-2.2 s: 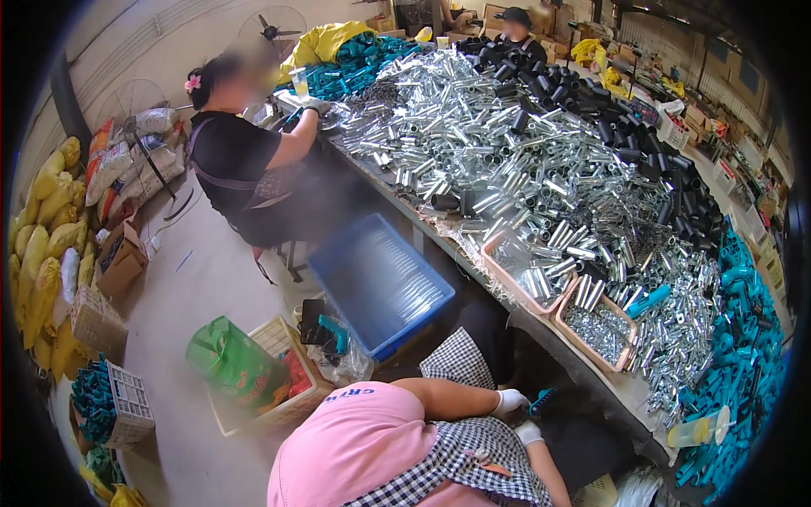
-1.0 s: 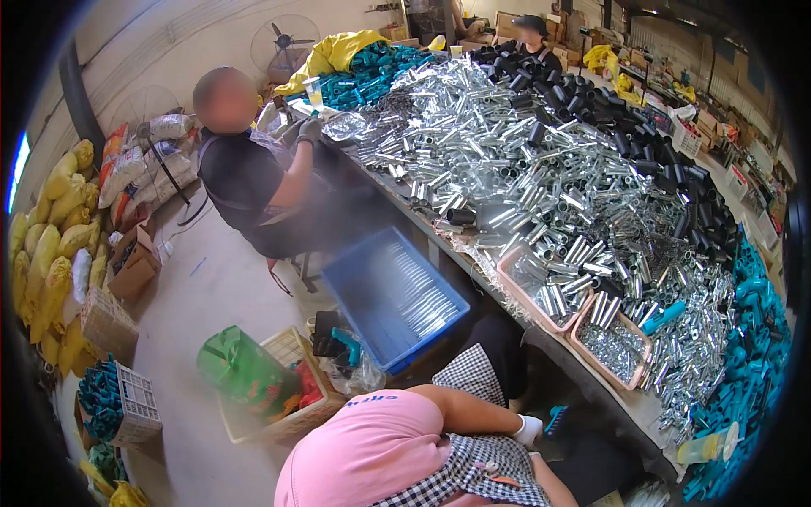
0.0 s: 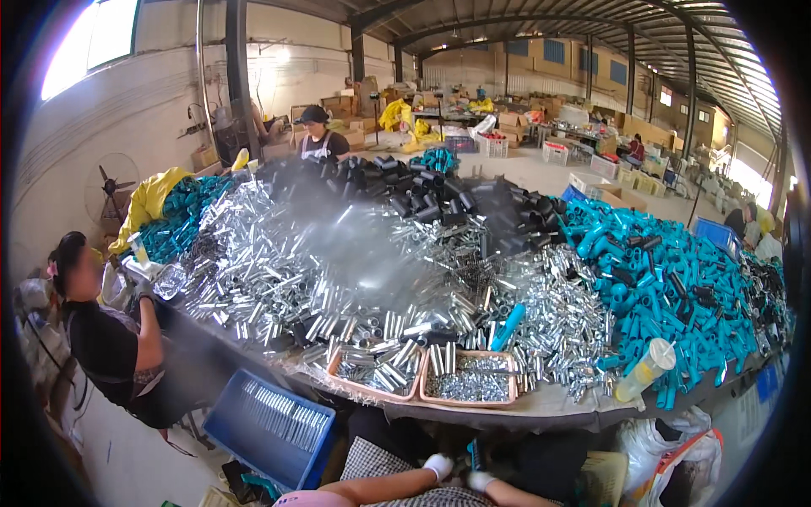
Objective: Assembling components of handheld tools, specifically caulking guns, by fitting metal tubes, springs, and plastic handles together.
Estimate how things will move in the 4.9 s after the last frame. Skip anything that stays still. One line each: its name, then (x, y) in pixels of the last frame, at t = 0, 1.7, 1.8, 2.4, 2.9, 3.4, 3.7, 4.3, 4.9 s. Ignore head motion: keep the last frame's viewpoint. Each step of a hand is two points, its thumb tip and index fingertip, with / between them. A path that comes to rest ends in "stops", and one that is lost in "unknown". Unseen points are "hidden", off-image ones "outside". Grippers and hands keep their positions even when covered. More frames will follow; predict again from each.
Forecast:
left hand: (454, 467)/(448, 465) (478, 481)/(475, 476) (479, 487)/(476, 481) (485, 483)/(481, 473) (486, 466)/(486, 462) (482, 468)/(481, 465) (485, 467)/(477, 458) (495, 469)/(474, 461) (479, 473)/(475, 472)
right hand: (475, 442)/(465, 444) (421, 493)/(424, 487) (425, 495)/(428, 489) (430, 477)/(431, 477) (426, 438)/(424, 443) (424, 439)/(419, 447) (467, 435)/(460, 442) (470, 453)/(474, 450) (472, 459)/(477, 460)

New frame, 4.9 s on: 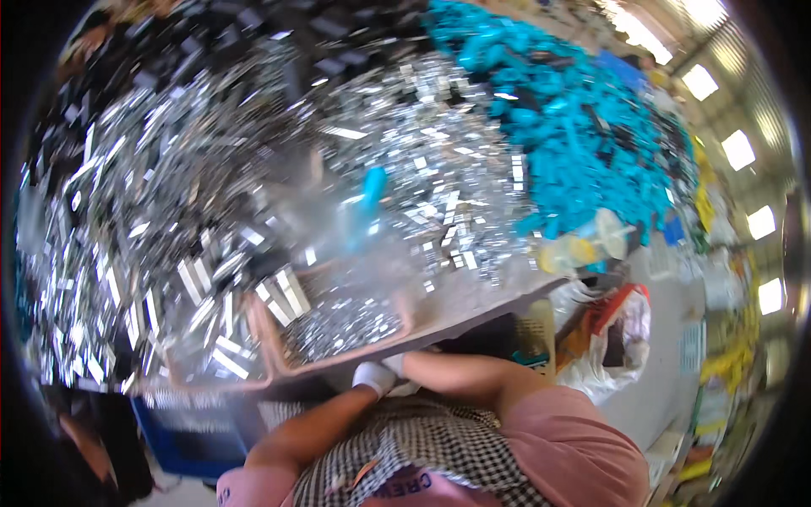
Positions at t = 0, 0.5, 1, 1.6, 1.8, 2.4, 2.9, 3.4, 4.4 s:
teal plastic pistol-grip handle: hidden hidden hidden (446, 402) (452, 422) (403, 361) (460, 378) (389, 373) (428, 365)
metal barrel with black grip sleeve: hidden hidden (391, 355) (389, 382) (399, 402) (345, 395) (402, 417) (341, 391) (339, 385)
left hand: (396, 366)/(391, 361) (387, 366)/(382, 356) (402, 372)/(394, 358) (383, 394)/(375, 389) (390, 414)/(386, 406) (360, 407)/(346, 400) (396, 418)/(381, 411) (359, 400)/(342, 397) (325, 395)/(316, 389)
right hand: (379, 346)/(384, 341) (367, 341)/(369, 340) (366, 347)/(369, 348) (454, 426)/(428, 410) (466, 424)/(441, 409) (469, 455)/(452, 410) (487, 405)/(467, 349) (451, 470)/(413, 430) (471, 469)/(413, 410)

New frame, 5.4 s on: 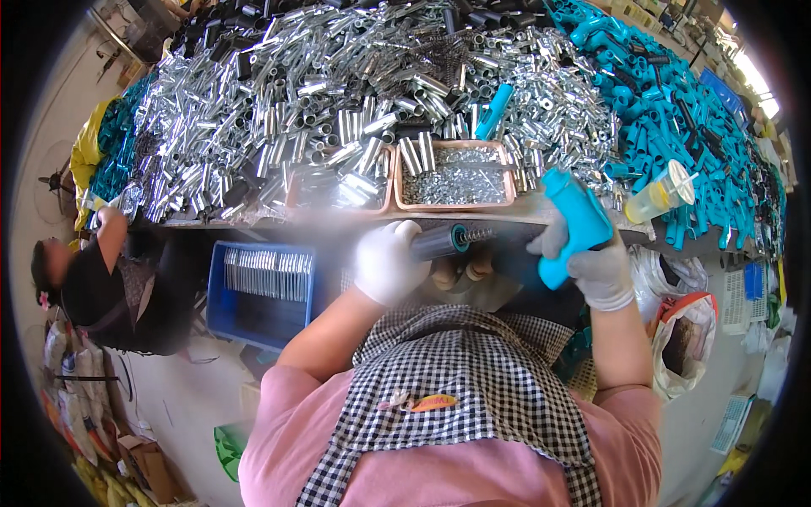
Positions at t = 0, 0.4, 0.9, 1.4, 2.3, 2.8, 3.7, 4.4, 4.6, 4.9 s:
teal plastic pistol-grip handle: (578, 223) (529, 242) (589, 254) (601, 250) (549, 234) (557, 205) (573, 192) (555, 243) (538, 265) (527, 290)
metal barrel with black grip sleeve: (433, 243) (434, 258) (431, 266) (425, 276) (474, 241) (456, 168) (466, 230) (456, 248) (464, 267) (464, 302)
metal coil spring: (479, 234) (484, 260) (512, 271) (522, 267) (507, 273) (506, 236) (529, 213) (497, 238) hidden hidden
left hand: (421, 246)/(416, 238) (432, 256)/(425, 243) (436, 243)/(424, 243) (434, 242)/(423, 245) (485, 285)/(492, 274) (470, 197)/(461, 201) (467, 243)/(456, 222) (431, 254)/(425, 242) (435, 272)/(431, 258) (438, 332)/(433, 322)
right hand: (555, 275)/(544, 193) (489, 276)/(545, 178) (530, 280)/(599, 188) (538, 270)/(603, 192) (526, 272)/(541, 182) (533, 225)/(548, 174) (540, 217)/(570, 150) (553, 257)/(534, 225) (540, 288)/(521, 249) (535, 299)/(512, 295)

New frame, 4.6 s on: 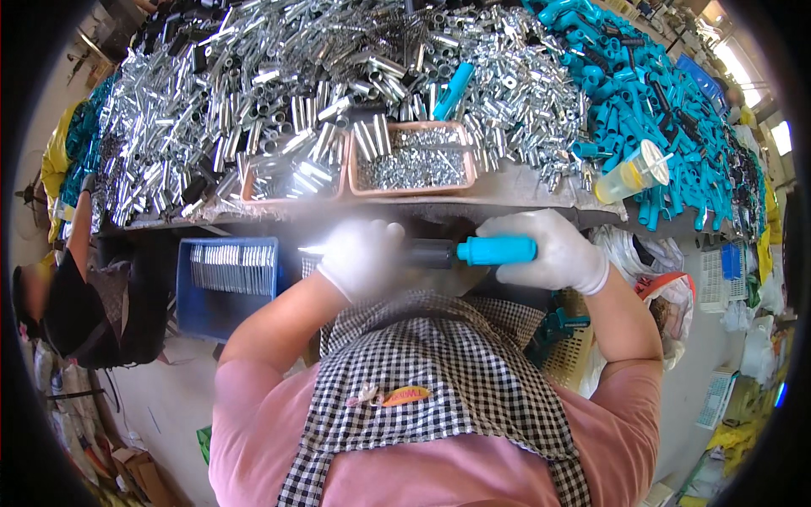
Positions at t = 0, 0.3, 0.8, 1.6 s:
teal plastic pistol-grip handle: (502, 251) (491, 277) (494, 257) (479, 282)
metal barrel with black grip sleeve: (426, 253) (427, 289) (424, 249) (421, 307)
left hand: (395, 259)/(390, 245) (401, 321)/(397, 310) (392, 259)/(390, 241) (392, 337)/(387, 327)
right hand: (504, 275)/(482, 234) (500, 285)/(474, 282) (494, 261)/(479, 233) (475, 310)/(464, 309)

